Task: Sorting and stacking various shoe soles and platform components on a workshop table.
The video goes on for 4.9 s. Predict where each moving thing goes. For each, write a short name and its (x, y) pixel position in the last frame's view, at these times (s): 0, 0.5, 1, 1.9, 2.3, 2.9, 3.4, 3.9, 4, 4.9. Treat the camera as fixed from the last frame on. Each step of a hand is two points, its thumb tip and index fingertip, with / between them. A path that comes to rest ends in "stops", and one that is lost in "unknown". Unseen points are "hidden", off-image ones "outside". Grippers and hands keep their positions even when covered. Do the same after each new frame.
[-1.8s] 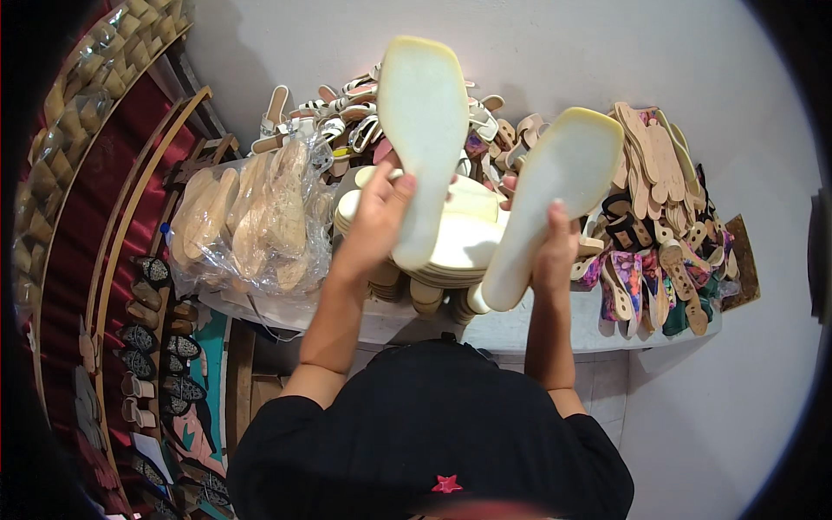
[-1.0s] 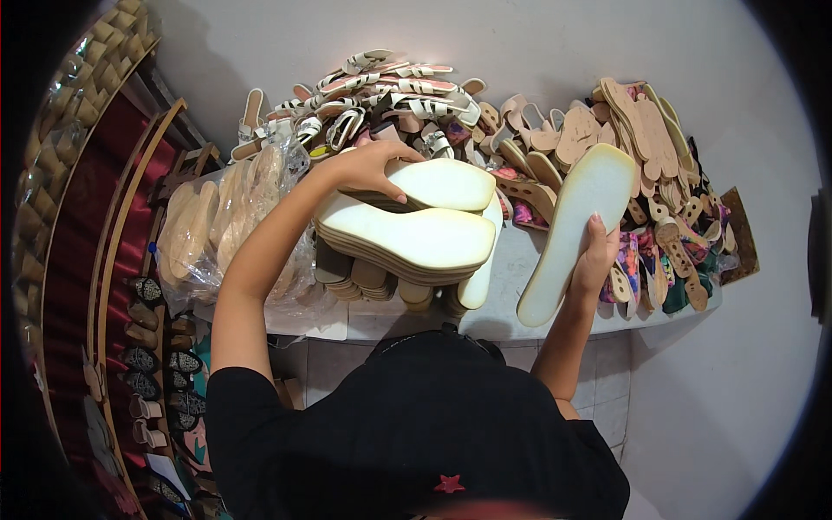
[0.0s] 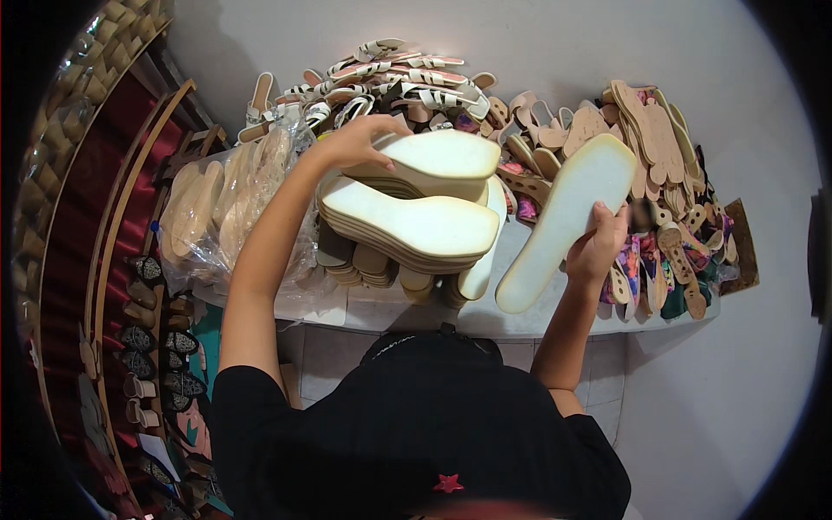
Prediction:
cream-faced shoe sole: (429, 153) (418, 215) (419, 220) hidden hidden (434, 208) (422, 195) (408, 206) (410, 214) (408, 215)
cream-faced shoe sole: (572, 214) (576, 221) (498, 178) (414, 198) (412, 197) (422, 175) (443, 130) (429, 132) (425, 137) (401, 160)
left hand: (389, 172)/(410, 137) (371, 230)/(396, 183) (378, 231)/(394, 176) (344, 219)/(354, 168) (343, 213)/(345, 159) (346, 199)/(357, 153) (342, 177)/(347, 153) (331, 197)/(326, 182) (328, 208)/(324, 195) (354, 253)/(321, 172)
right hand: (597, 201)/(604, 186) (619, 214)/(651, 206) (585, 202)/(597, 209) (469, 240)/(483, 208) (471, 253)/(482, 209) (490, 205)/(488, 170) (511, 183)/(509, 160) (504, 195)/(508, 163) (495, 193)/(500, 158) (477, 282)/(518, 220)

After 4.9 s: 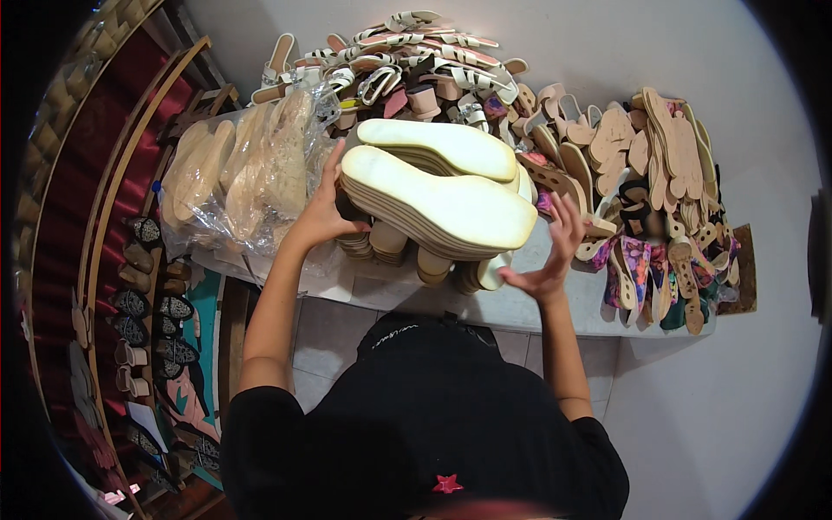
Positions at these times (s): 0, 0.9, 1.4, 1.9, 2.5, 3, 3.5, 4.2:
cream-faced shoe sole: (438, 196) (441, 198) (471, 184) (501, 166) hidden hidden hidden hidden
stack of cream and tan soles: (432, 216) (431, 214) (439, 205) (459, 210) (443, 229) (416, 219) stops
left hand: (371, 229)/(344, 140) (363, 220)/(366, 168) (388, 239)/(380, 169) (434, 276)/(428, 196) (361, 264)/(336, 140) (367, 240)/(354, 164) (368, 235)/(363, 187) (350, 231)/(349, 166)
right hand: (501, 274)/(552, 217) (449, 267)/(471, 219) (450, 264)/(501, 191) (454, 266)/(537, 186) (453, 236)/(421, 173) (402, 195)/(394, 200) (404, 198)/(402, 204) (412, 205)/(404, 148)

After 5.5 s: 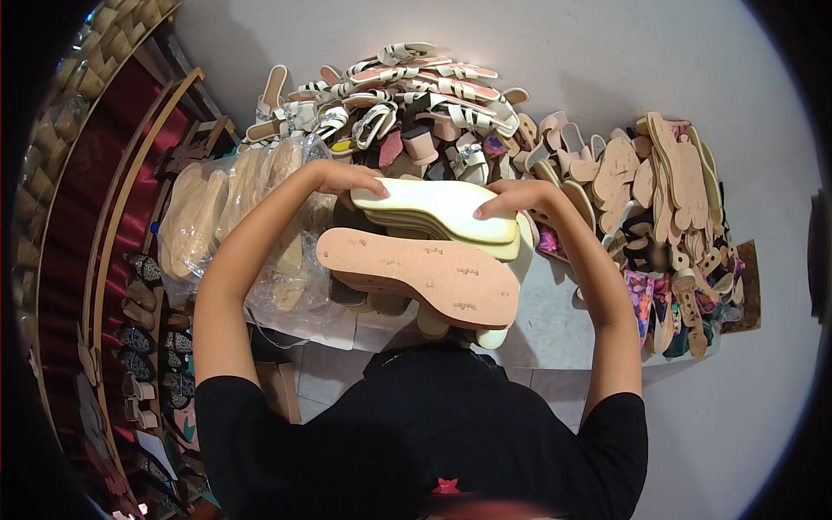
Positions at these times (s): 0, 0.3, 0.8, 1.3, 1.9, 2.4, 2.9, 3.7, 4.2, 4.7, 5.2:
cream-faced shoe sole: (434, 203) (433, 202) (436, 203) (442, 174) hidden hidden hidden hidden hidden hidden hidden
stack of cream and tan soles: (434, 226) (433, 224) (435, 224) (444, 184) (448, 199) (450, 212) stops
left hand: (387, 196)/(389, 190) (397, 198)/(396, 194) (405, 202)/(393, 203) (395, 177)/(404, 164) (400, 204)/(421, 156) (391, 216)/(415, 177) (395, 204)/(404, 170) (390, 177)/(390, 182) (358, 161)/(360, 156) (371, 281)/(385, 240) (367, 281)/(370, 237)
right hand: (476, 217)/(479, 210) (474, 217)/(480, 213) (476, 218)/(480, 212) (490, 182)/(491, 178) (479, 229)/(495, 187) (486, 234)/(479, 216) (525, 207)/(524, 181) (519, 207)/(507, 194) (538, 208)/(517, 194) (533, 236)/(530, 205) (503, 288)/(495, 255)

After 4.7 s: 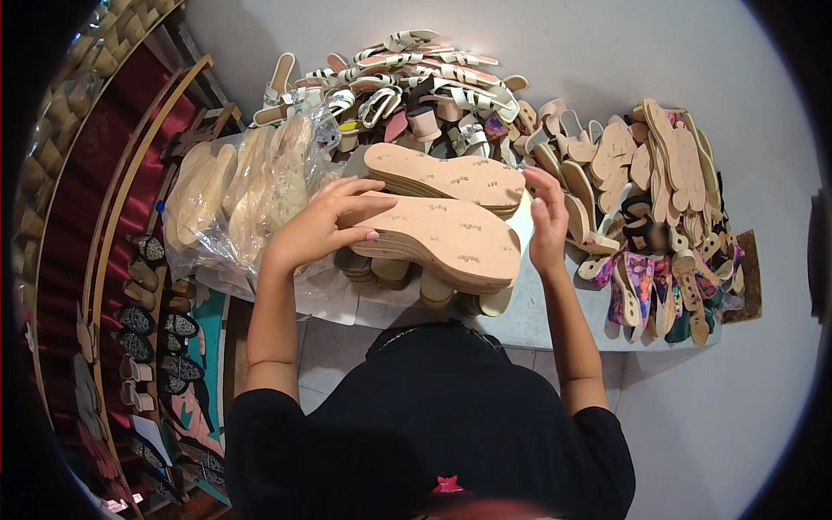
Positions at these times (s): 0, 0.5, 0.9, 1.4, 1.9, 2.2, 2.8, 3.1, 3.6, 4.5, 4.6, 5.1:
small bunch of tan soles: (611, 152) (611, 152) (611, 152) (611, 152) (611, 152) (607, 145) (598, 156) (597, 194) (592, 217) (627, 251) (640, 266) (552, 203)
left hand: (376, 240)/(390, 202) (371, 241)/(376, 198) (396, 237)/(389, 210) (588, 293)/(588, 286) (607, 254)/(606, 246) (602, 249)/(599, 244) (584, 198)/(570, 185) (586, 190)/(595, 182) (552, 201)/(586, 196) (593, 233)/(615, 233) (614, 258)/(626, 259) (461, 268)/(460, 183)
right hand: (532, 199)/(528, 173) (504, 245)/(496, 215) (545, 255)/(534, 226) (601, 253)/(597, 233) (609, 180)/(607, 177) (578, 160)/(608, 171) (599, 193)/(590, 175) (608, 234)/(598, 206) (605, 273)/(593, 233) (623, 269)/(647, 215) (654, 245)/(672, 194) (629, 155)/(617, 131)

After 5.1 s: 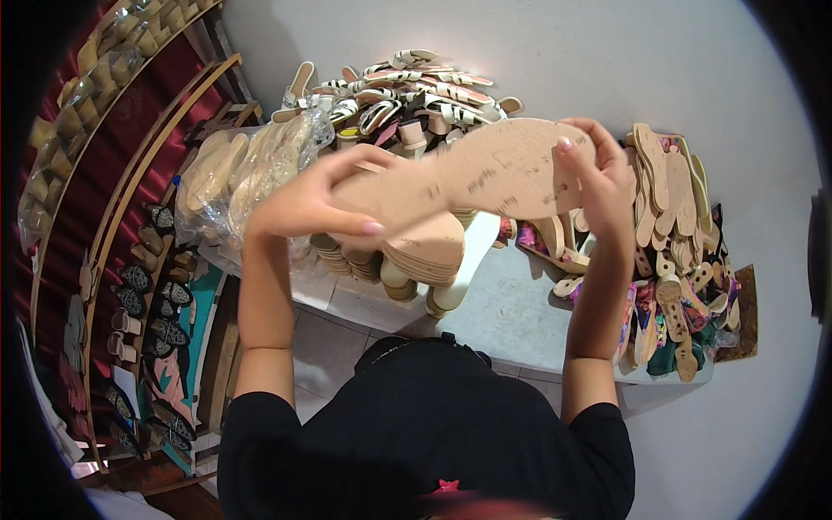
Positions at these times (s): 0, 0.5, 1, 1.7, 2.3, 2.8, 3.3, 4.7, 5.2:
small bunch of tan soles: (465, 179) (387, 189) (382, 201) (382, 207) (382, 207) (378, 204) (395, 210) stops
left hand: (381, 230)/(397, 167) (321, 195)/(311, 148) (324, 204)/(317, 164) (323, 215)/(320, 174) (323, 214)/(327, 164) (313, 204)/(312, 147) (290, 194)/(288, 165) (605, 231)/(598, 220) (599, 225)/(590, 213)
right hand: (558, 142)/(551, 124) (436, 244)/(471, 178) (428, 269)/(459, 199) (431, 274)/(458, 202) (433, 271)/(456, 201) (432, 278)/(461, 196) (472, 281)/(495, 209) (641, 186)/(658, 178) (638, 170)/(649, 157)

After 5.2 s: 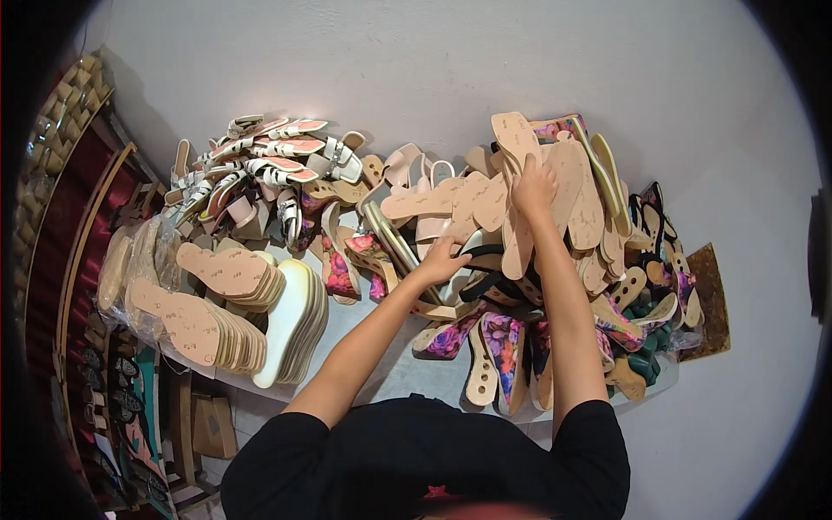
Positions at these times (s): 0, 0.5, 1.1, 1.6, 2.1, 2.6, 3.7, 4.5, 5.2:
tan sole with oval logo: hidden (414, 192) (364, 270) (140, 226) (173, 279) (185, 313) stops
tan sole with cream backing: (521, 155) (441, 191) (452, 275) (349, 261) (305, 289) (285, 294) (235, 187) (199, 239) (214, 266)
left hand: (469, 257)/(461, 243) (419, 202)/(436, 190) (348, 270)/(354, 252) (122, 247)/(139, 188) (158, 296)/(181, 237) (175, 325)/(189, 279) (175, 271)/(185, 215) (183, 257)/(195, 216) (204, 274)/(220, 244)
right hand: (518, 176)/(532, 156) (457, 246)/(467, 214) (467, 269)/(452, 255) (355, 268)/(360, 242) (355, 264)/(340, 278) (324, 272)/(329, 267) (260, 205)/(274, 177) (230, 261)/(243, 201) (260, 294)/(269, 236)

